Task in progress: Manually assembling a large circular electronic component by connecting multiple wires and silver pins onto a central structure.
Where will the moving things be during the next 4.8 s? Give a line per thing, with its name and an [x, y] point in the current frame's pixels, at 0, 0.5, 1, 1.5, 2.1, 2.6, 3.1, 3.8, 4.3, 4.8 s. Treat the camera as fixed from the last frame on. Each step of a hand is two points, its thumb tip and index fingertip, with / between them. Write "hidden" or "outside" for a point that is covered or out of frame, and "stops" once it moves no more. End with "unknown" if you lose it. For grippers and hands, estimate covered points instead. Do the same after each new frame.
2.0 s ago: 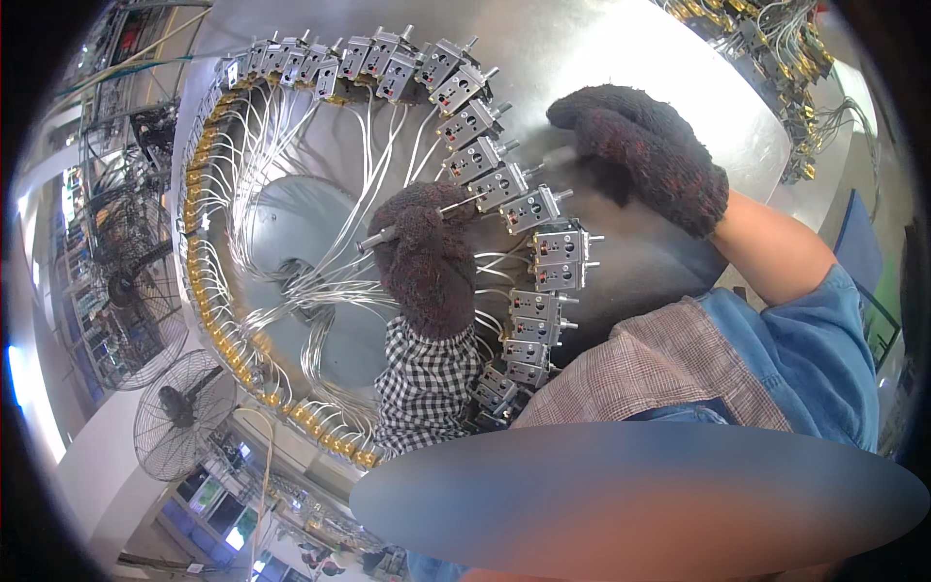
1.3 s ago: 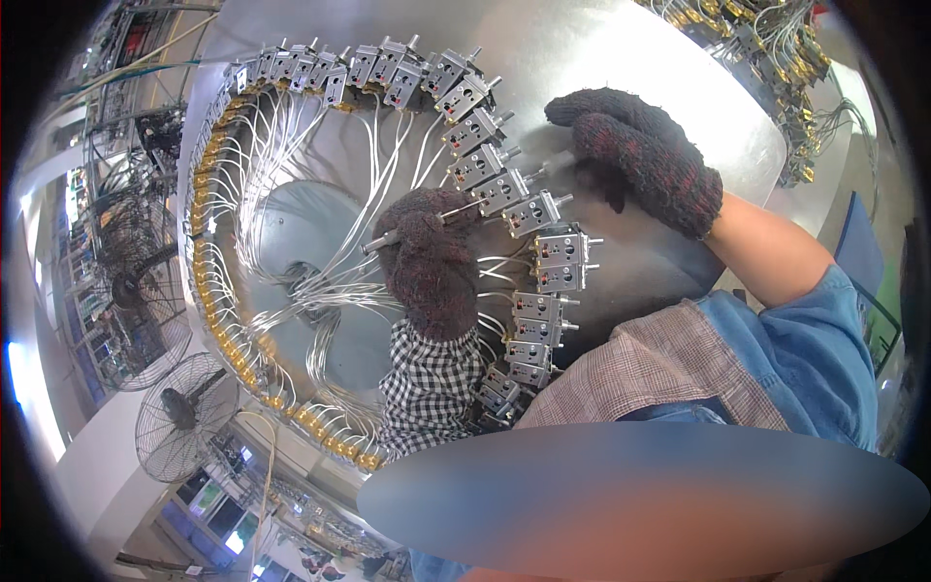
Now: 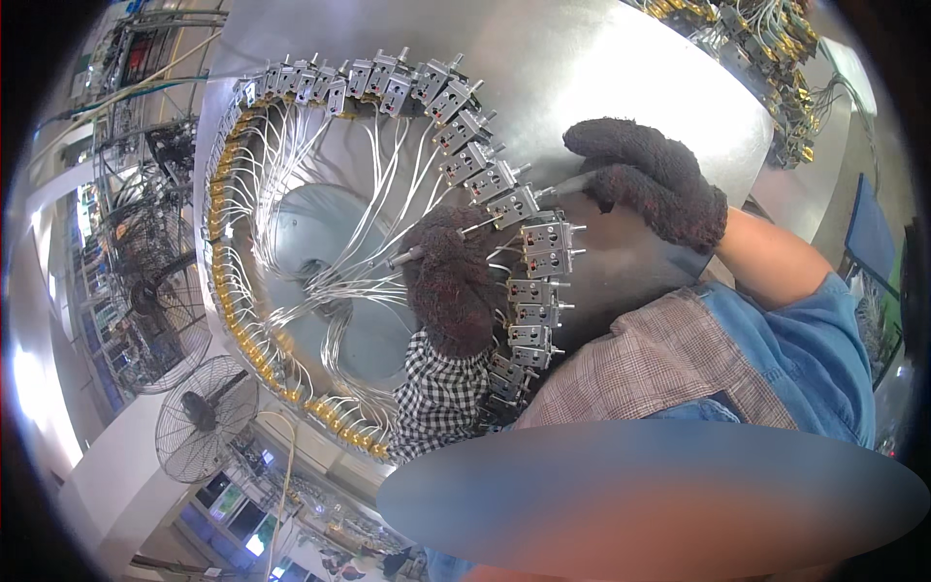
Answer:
slim metal screwdriver: [442, 242] [444, 240] [441, 235] [447, 225] [447, 226] [446, 228] [450, 226] [447, 224] [464, 244] [469, 245]
metal socket adjusting tool: [575, 183] [563, 183] [561, 177] [571, 167] [576, 169] [586, 174] [576, 174] [575, 175] [608, 210] [602, 215]
left hand: [431, 238]/[454, 216] [441, 239]/[461, 216] [444, 227]/[457, 208] [446, 209]/[462, 196] [454, 211]/[469, 205] [450, 217]/[462, 201] [455, 213]/[465, 199] [441, 216]/[464, 199] [460, 235]/[485, 219] [474, 242]/[490, 218]
right hand: [604, 169]/[576, 137] [592, 152]/[567, 136] [587, 169]/[569, 143] [596, 135]/[575, 124] [596, 174]/[582, 129] [605, 154]/[582, 135] [600, 196]/[583, 137] [609, 153]/[583, 125] [644, 205]/[627, 164] [639, 206]/[620, 170]

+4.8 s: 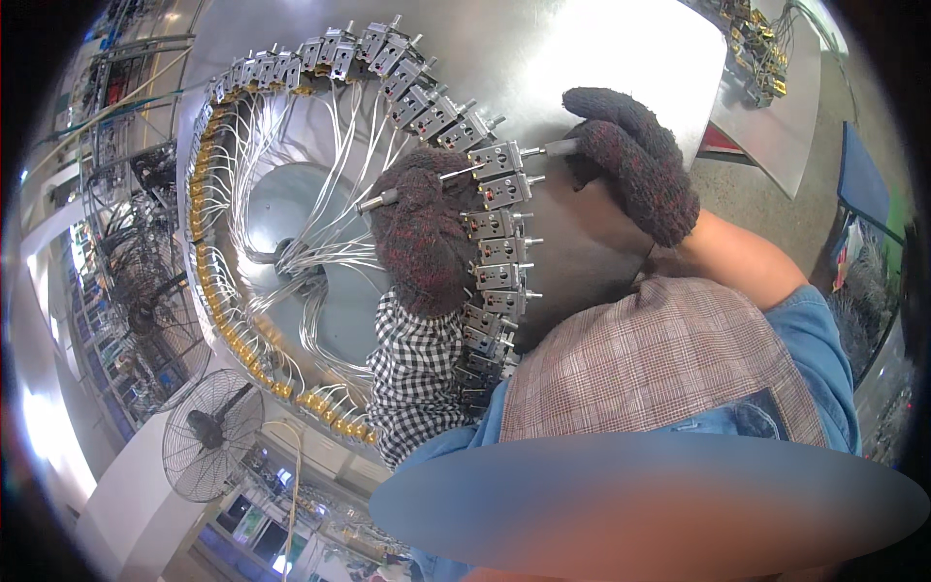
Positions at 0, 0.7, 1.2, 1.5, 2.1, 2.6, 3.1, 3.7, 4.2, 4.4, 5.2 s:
left hand: [422, 178]/[440, 157] [419, 176]/[441, 158] [417, 170]/[437, 153] [418, 170]/[437, 155] [441, 162]/[457, 152] [427, 172]/[445, 157] [419, 166]/[448, 154] [419, 170]/[444, 153] [414, 167]/[447, 157] [417, 163]/[449, 155] [430, 163]/[448, 156]
right hand: [596, 130]/[572, 101] [594, 129]/[565, 100] [591, 124]/[566, 112] [593, 129]/[567, 112] [587, 150]/[575, 122] [585, 125]/[569, 110] [590, 120]/[566, 118] [592, 120]/[569, 108] [588, 121]/[568, 111] [597, 119]/[571, 107] [583, 119]/[564, 116]

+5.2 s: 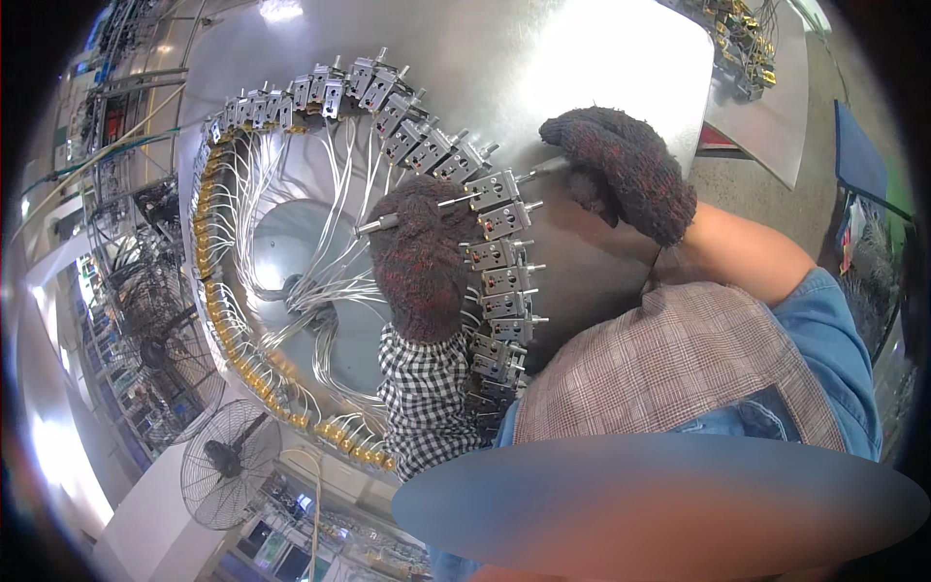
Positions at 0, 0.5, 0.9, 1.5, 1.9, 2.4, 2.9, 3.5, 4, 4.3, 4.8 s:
slim metal screwdriver: [417, 211] [414, 209] [414, 221] [425, 245] [429, 244] [431, 245] [432, 243] [430, 243] [431, 244] [433, 242] [426, 242]
metal socket adjusting tool: [550, 166] [548, 164] [570, 173] [552, 197] stops
left hand: [423, 199]/[441, 190] [402, 201]/[432, 188] [409, 211]/[433, 196] [419, 241]/[445, 215] [419, 234]/[438, 218] [435, 239]/[447, 221] [447, 233]/[459, 221] [428, 236]/[447, 219] [428, 238]/[449, 223] [440, 235]/[453, 219] [421, 240]/[447, 219]
right hand: [571, 140]/[553, 137] [573, 137]/[550, 124] [604, 152]/[579, 125] [580, 178]/[561, 152] [580, 178]/[562, 151] [580, 163]/[557, 148] [576, 166]/[558, 161] [576, 166]/[559, 155] [580, 162]/[556, 146] [575, 159]/[557, 155] [580, 165]/[559, 147]

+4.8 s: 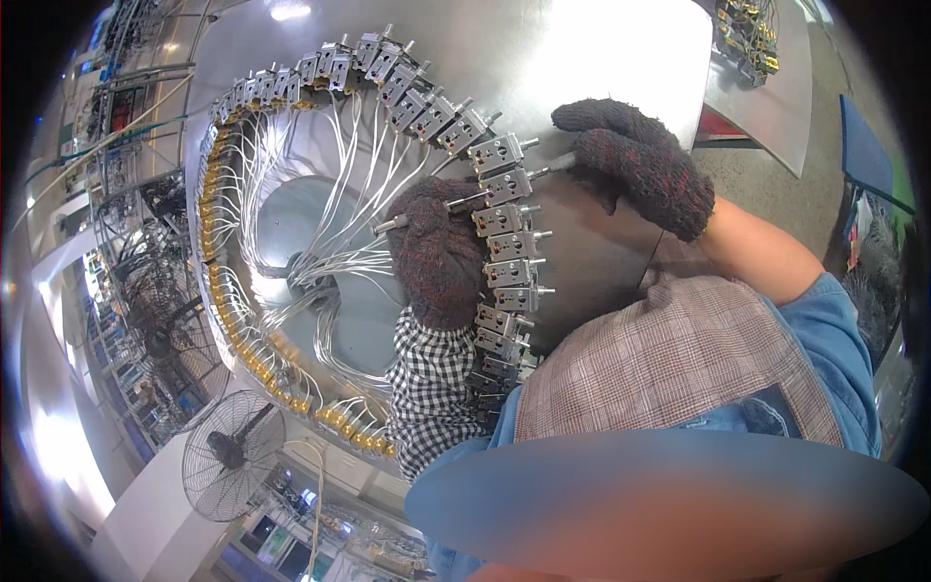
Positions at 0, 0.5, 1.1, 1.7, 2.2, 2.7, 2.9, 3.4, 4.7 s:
slim metal screwdriver: [429, 211] [427, 244] [432, 235] stops
metal socket adjusting tool: [561, 163] [568, 199] stops
left hand: [424, 209]/[452, 189] [420, 235]/[446, 220] [420, 227]/[453, 215] [420, 220]/[457, 213] [425, 224]/[452, 209] [428, 225]/[455, 213] [433, 223]/[457, 210] [432, 219]/[462, 209] [426, 220]/[457, 212]
right hand: [587, 135]/[565, 120] [599, 180]/[578, 155] [595, 187]/[575, 159] [593, 189]/[576, 165] [596, 188]/[578, 153] [601, 178]/[581, 154] [602, 176]/[581, 152] [593, 171]/[572, 156] [590, 178]/[575, 144]

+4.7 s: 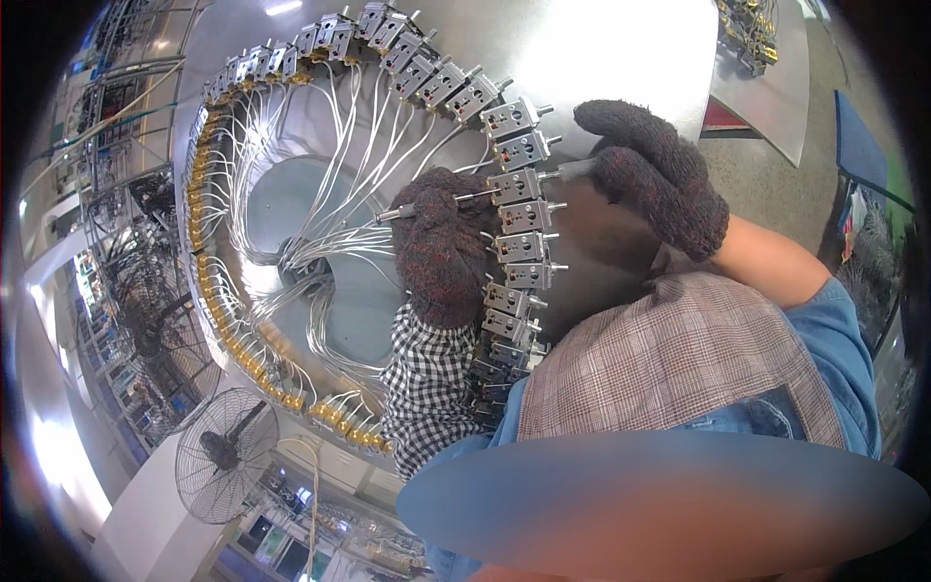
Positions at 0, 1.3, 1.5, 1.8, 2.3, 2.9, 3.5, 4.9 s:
slim metal screwdriver: [436, 204] [432, 204] [427, 196] [390, 115] [313, 80] [308, 165] [357, 8] outside
metal socket adjusting tool: [575, 169] [568, 147] [528, 136] [464, 32] outside outside outside outside
circular fixture with wired components: [333, 242] [333, 242] [327, 241] [308, 206] [302, 154] [311, 147] [317, 128] [317, 128]
left hand: [428, 193]/[461, 186] [425, 193]/[452, 182] [420, 182]/[451, 174] [379, 102]/[416, 93] [360, 58]/[348, 60] [318, 131]/[310, 132] [332, 14]/outside outside
right hand: [601, 151]/[583, 118] [599, 123]/[565, 98] [566, 110]/[529, 96] outside/[469, 8] outside outside outside outside

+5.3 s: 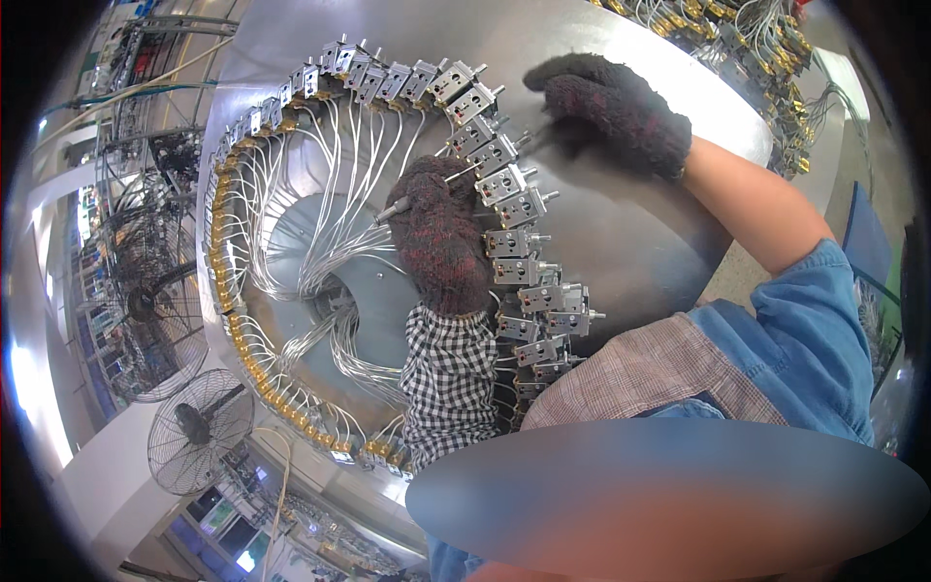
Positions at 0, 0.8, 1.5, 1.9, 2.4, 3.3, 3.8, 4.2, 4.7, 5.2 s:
slim metal screwdriver: [428, 191] [426, 190] [427, 188] [430, 187] [438, 216] [421, 216] stops
metal socket adjusting tool: [537, 138] [539, 127] [536, 126] [543, 126] [562, 157] [540, 161] stops
left hand: [406, 179]/[436, 165] [430, 179]/[442, 159] [413, 177]/[436, 161] [420, 181]/[435, 158] [424, 207]/[445, 190] [417, 204]/[436, 191] [425, 205]/[441, 192] [420, 202]/[432, 190] stops
right hand: [555, 138]/[541, 93] [559, 119]/[537, 88] [549, 104]/[540, 99] [564, 104]/[543, 92] [587, 131]/[565, 117] [567, 143]/[546, 135] [572, 148]/[550, 129] [574, 170]/[552, 124] [564, 128]/[542, 124] [565, 130]/[544, 114]

